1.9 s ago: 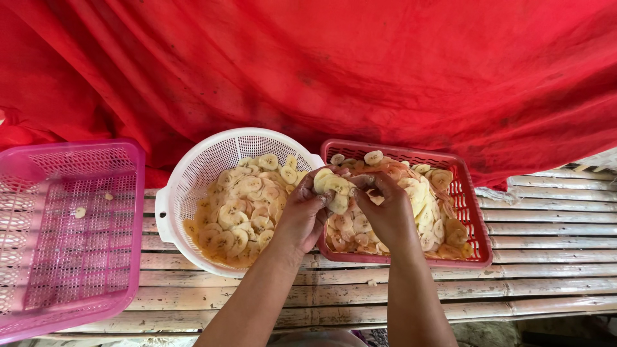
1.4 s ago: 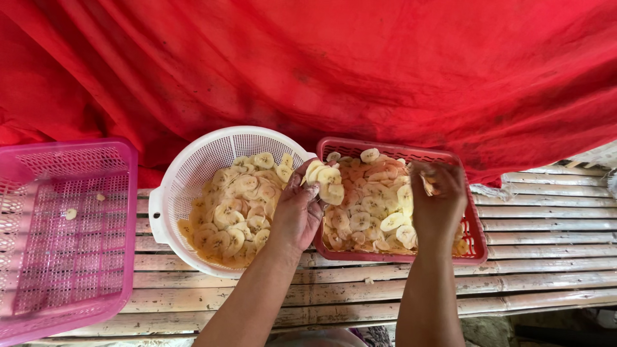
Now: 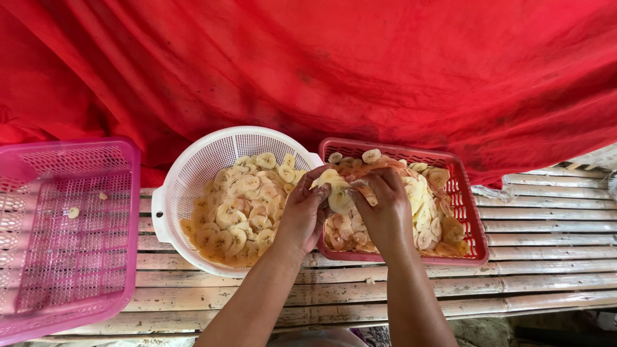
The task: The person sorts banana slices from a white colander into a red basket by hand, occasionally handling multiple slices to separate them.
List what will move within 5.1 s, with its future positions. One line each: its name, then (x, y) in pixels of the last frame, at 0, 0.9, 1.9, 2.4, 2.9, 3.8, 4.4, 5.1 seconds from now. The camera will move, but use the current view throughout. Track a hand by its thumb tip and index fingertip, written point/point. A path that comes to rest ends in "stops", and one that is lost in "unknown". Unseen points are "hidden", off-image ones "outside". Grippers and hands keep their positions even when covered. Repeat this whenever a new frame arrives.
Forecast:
bunch of banana slices: (335, 190) (333, 182) (330, 179) (326, 180) (326, 178) (330, 184) (325, 178) (355, 180)
left hand: (326, 184)/(331, 169) (322, 180)/(327, 161) (324, 181)/(330, 167) (316, 181)/(321, 173) (311, 179)/(317, 174) (316, 182)/(323, 180) (311, 178)/(317, 175) (344, 181)/(346, 179)
right hand: (352, 193)/(357, 178) (396, 181)/(397, 175) (393, 184)/(392, 175) (387, 179)/(382, 173) (337, 186)/(338, 168) (338, 191)/(343, 174) (379, 182)/(383, 176) (380, 185)/(381, 173)

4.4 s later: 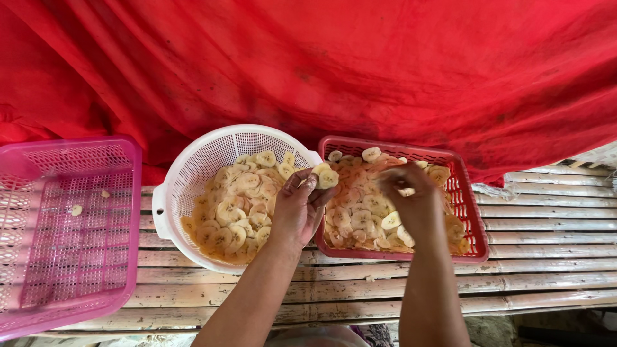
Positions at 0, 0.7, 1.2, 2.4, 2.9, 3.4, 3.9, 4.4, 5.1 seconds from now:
bunch of banana slices: (325, 176) (355, 178) (334, 165) hidden hidden hidden hidden hidden hidden
bunch of banana slices: hidden hidden hidden (230, 211) (239, 178) (302, 183) (326, 194) (327, 184) (333, 188)
left hand: (311, 176)/(317, 173) (344, 180)/(346, 177) (328, 170)/(330, 163) (221, 223)/(234, 199) (242, 186)/(241, 170) (313, 189)/(315, 173) (331, 204)/(335, 189) (313, 186)/(327, 170) (320, 185)/(332, 177)
right hand: (380, 180)/(383, 174) (380, 183)/(381, 171) (375, 182)/(378, 172) (358, 195)/(351, 185) (326, 198)/(322, 185) (359, 188)/(355, 178) (355, 186)/(352, 173) (362, 191)/(360, 175) (346, 190)/(342, 180)

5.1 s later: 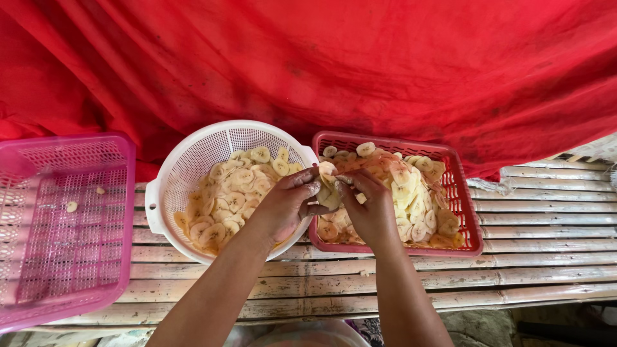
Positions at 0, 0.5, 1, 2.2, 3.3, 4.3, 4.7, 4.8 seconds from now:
bunch of banana slices: (328, 185) (334, 186) (324, 194) (331, 185) (334, 196) (334, 192) (335, 182) (333, 179)
left hand: (316, 181)/(328, 174) (319, 182)/(332, 177) (316, 178)/(328, 178) (321, 185)/(328, 162) (326, 198)/(328, 163) (327, 195)/(328, 166) stops
right hand: (341, 187)/(337, 176) (360, 176)/(358, 167) (370, 178)/(367, 168) (347, 185)/(351, 180) (347, 191)/(349, 173) (352, 192)/(349, 181) (348, 188)/(345, 174) (347, 186)/(345, 169)

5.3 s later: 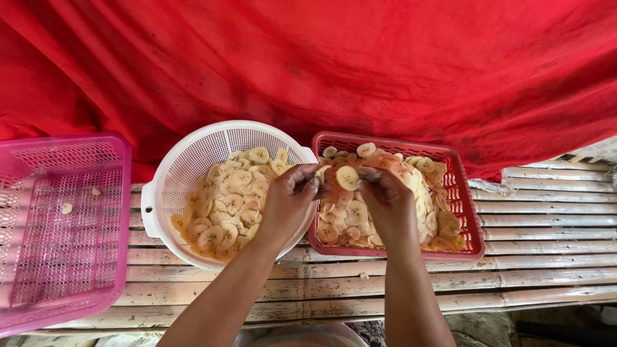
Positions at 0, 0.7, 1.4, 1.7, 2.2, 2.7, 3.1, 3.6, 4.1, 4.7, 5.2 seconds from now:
small stack of banana slices: hidden hidden (248, 156) (302, 177) (315, 169) (324, 172) (321, 174) (325, 171) (320, 171) hidden hidden
left hand: (316, 183)/(322, 168) (253, 168)/(259, 156) (244, 159)/(249, 152) (298, 174)/(305, 173) (296, 167)/(310, 160) (313, 176)/(325, 170) (304, 174)/(316, 168) (315, 177)/(326, 167) (312, 178)/(318, 166) (301, 147)/(300, 144) (271, 180)/(269, 163)
right hand: (360, 185)/(359, 172) (376, 176)/(371, 171) (345, 178)/(342, 170) (313, 183)/(312, 160) (371, 183)/(368, 176) (330, 186)/(331, 171) (369, 177)/(365, 173) (329, 184)/(331, 170) (354, 168)/(353, 160) (361, 144)/(358, 137) (367, 154)/(363, 144)

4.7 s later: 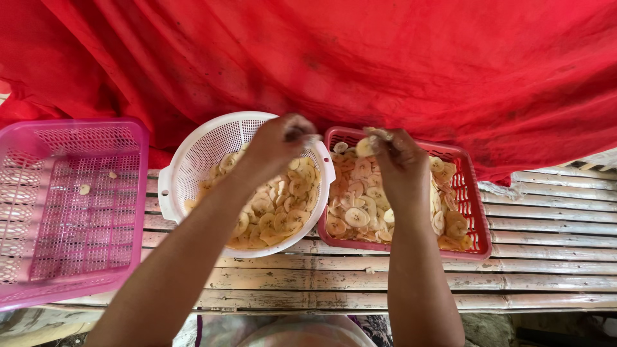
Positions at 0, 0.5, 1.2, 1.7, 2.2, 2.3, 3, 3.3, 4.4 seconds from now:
bunch of banana slices: hidden (274, 167) (259, 181) (294, 185) (320, 184) (317, 182) (323, 177) (315, 174) (345, 194)
left hand: (311, 142)/(310, 139) (279, 175)/(278, 158) (268, 174)/(271, 170) (290, 164)/(300, 163) (314, 182)/(320, 160) (312, 176)/(316, 156) (315, 172)/(318, 154) (312, 171)/(323, 161) (345, 184)/(348, 179)
right hand: (371, 141)/(369, 134) (377, 152)/(374, 142) (343, 167)/(341, 161) (310, 182)/(306, 169) (374, 160)/(374, 156) (407, 148)/(410, 146) (357, 176)/(352, 166) (368, 166)/(369, 154) (372, 185)/(373, 171)

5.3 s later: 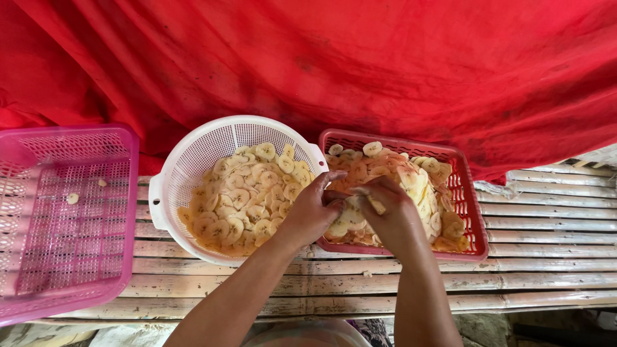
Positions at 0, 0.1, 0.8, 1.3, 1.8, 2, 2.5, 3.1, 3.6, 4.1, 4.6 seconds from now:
bunch of banana slices: (346, 212) (347, 211) (346, 202) (340, 199) (349, 199) (348, 200) (350, 203) (346, 186) (333, 171) hidden hidden
left hand: (341, 208)/(346, 175) (340, 204)/(342, 173) (342, 191)/(342, 171) (332, 207)/(337, 160) (345, 200)/(338, 160) (343, 201)/(342, 161) (336, 195)/(339, 168) (332, 187)/(331, 165) (325, 177)/(328, 160) (360, 180)/(362, 159) (280, 172)/(276, 160)
right hand: (359, 199)/(357, 187) (382, 191)/(381, 185) (392, 192)/(390, 178) (421, 185)/(428, 173) (355, 200)/(360, 182) (356, 201)/(365, 190) (358, 201)/(364, 196) (423, 182)/(424, 176) (389, 196)/(388, 188) (428, 183)/(433, 173) (427, 185)/(429, 176)

